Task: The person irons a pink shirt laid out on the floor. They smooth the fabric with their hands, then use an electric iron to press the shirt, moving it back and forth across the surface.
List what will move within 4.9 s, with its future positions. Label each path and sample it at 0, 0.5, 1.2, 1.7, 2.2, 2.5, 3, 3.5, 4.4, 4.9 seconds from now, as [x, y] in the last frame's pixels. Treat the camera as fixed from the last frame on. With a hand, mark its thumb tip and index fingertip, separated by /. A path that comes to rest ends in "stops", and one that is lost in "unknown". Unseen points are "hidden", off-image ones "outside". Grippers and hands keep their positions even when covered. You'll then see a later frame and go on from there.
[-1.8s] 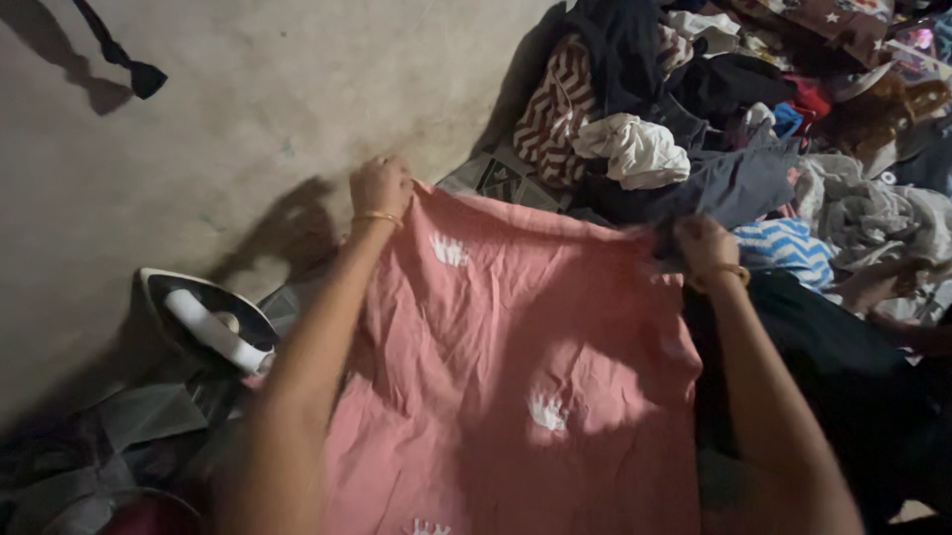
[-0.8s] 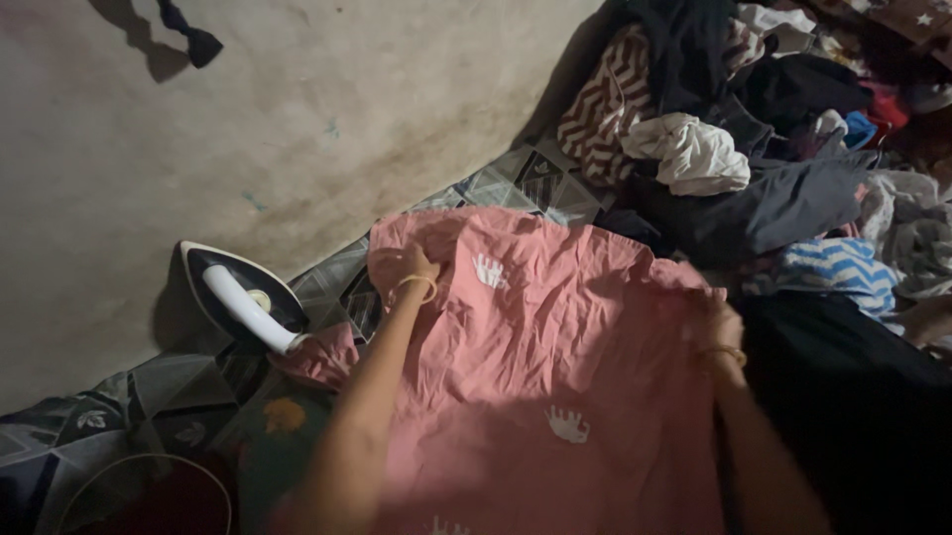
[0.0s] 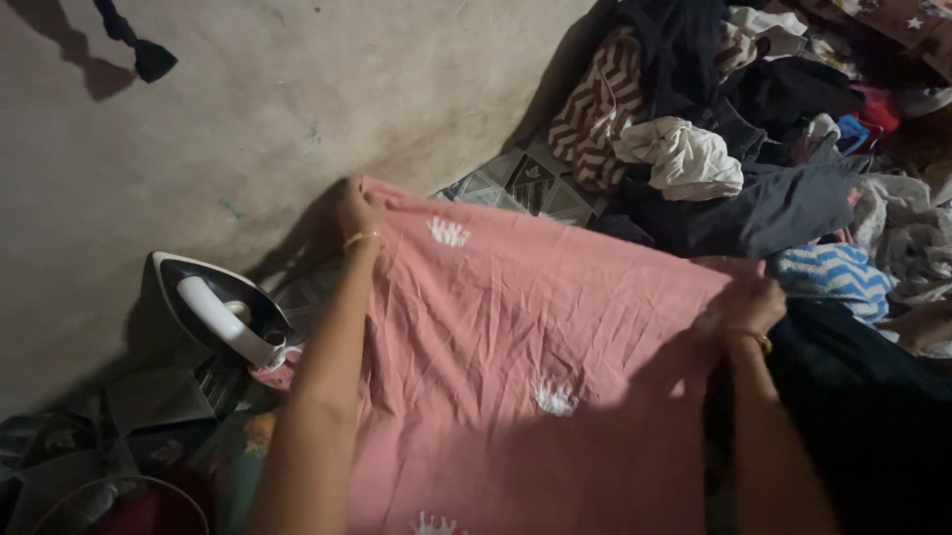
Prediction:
pink shirt with white crown prints: [543, 389] [541, 391] [538, 403] [535, 404] [536, 396] [536, 394] [530, 401] stops
left hand: [370, 192]/[364, 180] [388, 196]/[381, 196] [404, 339]/[398, 331] [406, 321]/[393, 313] [388, 326]/[376, 315] [375, 331]/[359, 326] [368, 330]/[358, 312] [414, 273]/[381, 224] [387, 234]/[391, 227] [375, 243]/[370, 239]
right hand: [751, 264]/[754, 280] [751, 263]/[761, 273] [679, 428]/[702, 408] [684, 411]/[694, 402] [704, 400]/[677, 396] [705, 402]/[685, 405] [684, 418]/[696, 404] [700, 339]/[716, 337] [696, 303]/[703, 301] [687, 294]/[706, 280]

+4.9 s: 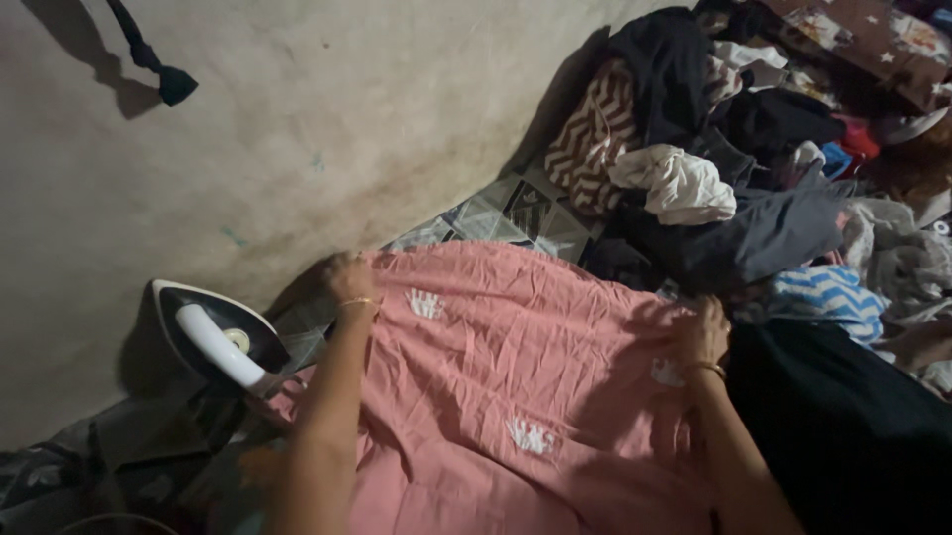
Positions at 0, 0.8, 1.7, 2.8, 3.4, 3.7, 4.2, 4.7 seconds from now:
pink shirt with white crown prints: [525, 424] [523, 410] [551, 397] [546, 406] [546, 406] [546, 406] [551, 386] [543, 380]
electric iron with white handle: [220, 339] [220, 339] [220, 339] [228, 301] [399, 334] [484, 363] [473, 386] [467, 382]
left hand: [368, 259]/[364, 255] [427, 250]/[418, 230] [456, 432]/[449, 391] [278, 320]/[243, 301] [401, 328]/[393, 232] [512, 331]/[499, 327] [389, 337]/[375, 342] [391, 339]/[381, 337]
right hand: [679, 309]/[697, 295] [659, 316]/[664, 302] [667, 421]/[693, 397] [494, 498]/[499, 452] [515, 511]/[519, 464] [588, 495]/[589, 458] [478, 389]/[509, 354] [463, 375]/[479, 333]

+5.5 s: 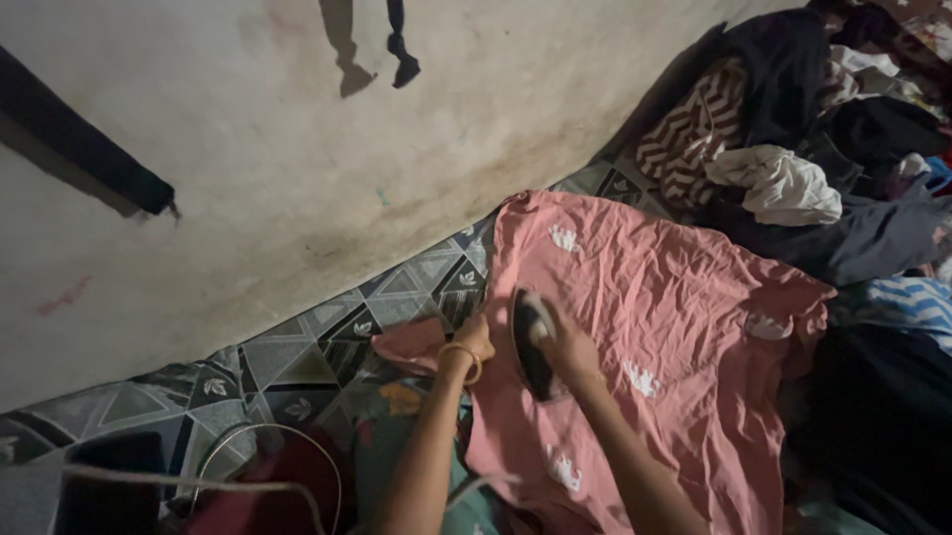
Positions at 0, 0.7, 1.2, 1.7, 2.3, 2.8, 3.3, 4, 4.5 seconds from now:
electric iron with white handle: [535, 342] [523, 342] [508, 302] [535, 339] [563, 320] [602, 367] [622, 397] [640, 411] [629, 413]
left hand: [486, 342]/[482, 320] [488, 310]/[472, 305] [478, 293]/[468, 296] [485, 323]/[473, 289] [486, 329]/[485, 303] [504, 344]/[490, 305] [516, 351]/[491, 303] [506, 329]/[487, 292] [482, 303]/[490, 270]
right hand: [539, 335]/[546, 299] [522, 328]/[525, 299] [508, 289]/[515, 257] [539, 329]/[549, 296] [565, 310]/[579, 281] [602, 354]/[623, 326] [624, 385]/[646, 353] [641, 398]/[659, 364] [629, 399]/[641, 363]

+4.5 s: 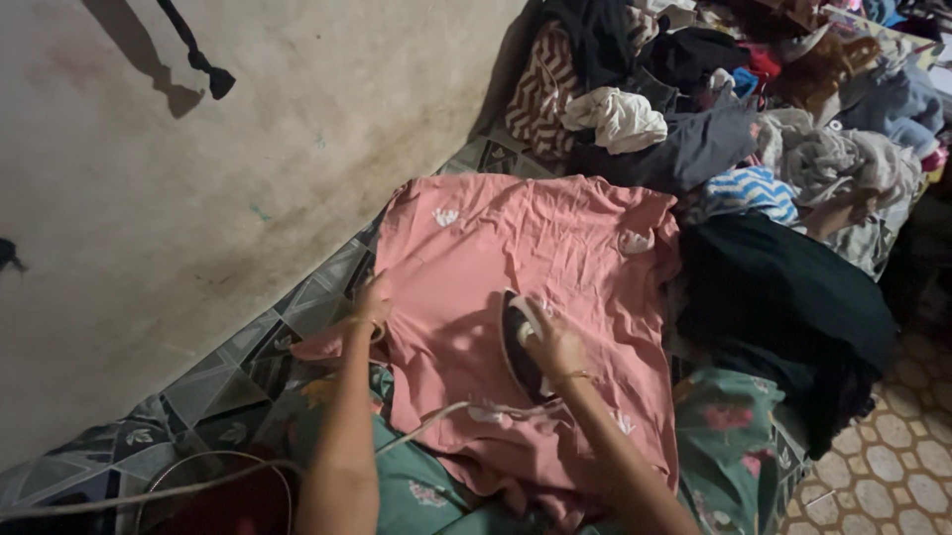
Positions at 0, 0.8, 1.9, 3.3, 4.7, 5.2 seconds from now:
electric iron with white handle: [528, 345] [501, 292] [555, 324] [530, 303] [536, 347] [522, 313]
left hand: [390, 292]/[388, 260] [438, 308]/[415, 278] [385, 291]/[359, 282] [366, 290]/[361, 294] [367, 264]/[358, 269] [459, 277]/[447, 275]
right hand: [529, 335]/[530, 300] [499, 282]/[501, 256] [558, 314]/[566, 281] [535, 301]/[538, 267] [542, 348]/[541, 312] [567, 287]/[576, 266]

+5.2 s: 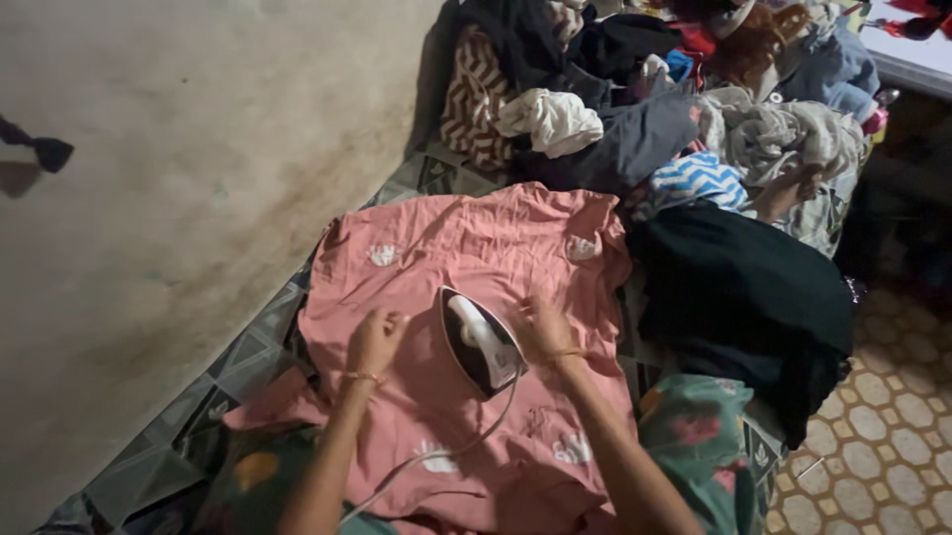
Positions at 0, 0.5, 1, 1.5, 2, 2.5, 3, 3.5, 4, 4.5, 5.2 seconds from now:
electric iron with white handle: [479, 340] [479, 340] [479, 340] [469, 337] [480, 333] [515, 363] [551, 343] [586, 339] [609, 350] [596, 356] [544, 340]
left hand: [406, 316]/[395, 315] [458, 319]/[446, 332] [403, 337]/[381, 311] [399, 344]/[378, 315] [404, 343]/[375, 318] [412, 345]/[377, 318] [414, 342]/[377, 316] [414, 344]/[377, 316] [413, 345]/[375, 316] [413, 345]/[376, 317] [409, 339]/[390, 319]
right hand: [522, 309]/[529, 285] [609, 279]/[609, 282] [615, 272]/[620, 273] [465, 340]/[466, 307] [480, 327]/[474, 298] [515, 353]/[513, 320] [549, 331]/[551, 301] [588, 326]/[591, 297] [612, 334]/[618, 305] [599, 338]/[607, 310] [543, 329]/[551, 299]

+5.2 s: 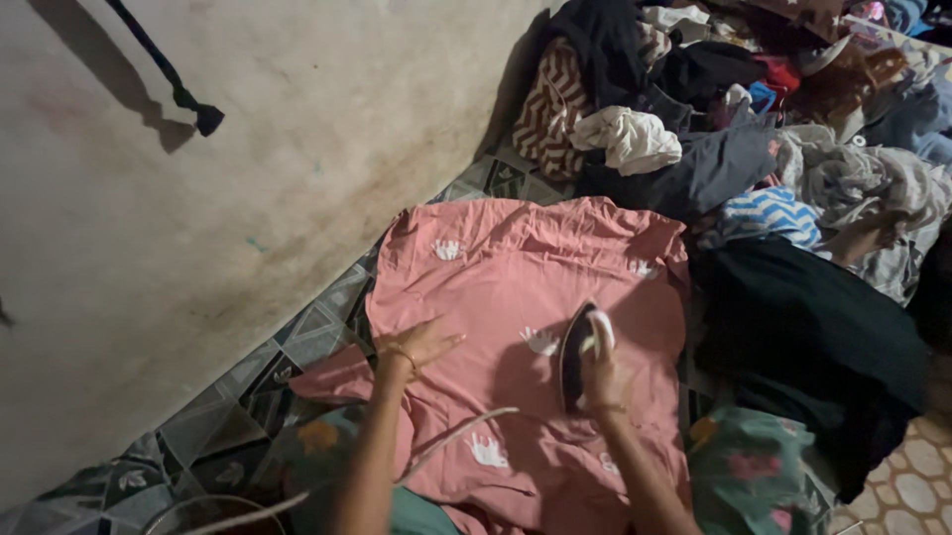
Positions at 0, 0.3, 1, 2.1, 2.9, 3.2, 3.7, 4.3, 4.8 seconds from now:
electric iron with white handle: [585, 357] [580, 314] [522, 334] [476, 319] [496, 383] [456, 339] [536, 415] [367, 307] [279, 331]
left hand: [457, 338]/[438, 316] [419, 301]/[399, 285] [388, 293]/[379, 284] [398, 297]/[387, 286] [398, 299]/[384, 288] [395, 295]/[383, 287] [451, 320]/[447, 328] [395, 326]/[385, 320] [313, 326]/[300, 323]
right hand: [588, 346]/[599, 317] [586, 304]/[595, 278] [527, 331]/[530, 300] [478, 319]/[477, 289] [501, 381]/[493, 349] [456, 332]/[449, 303] [528, 404]/[521, 370] [524, 393]/[539, 350] [651, 382]/[670, 356]

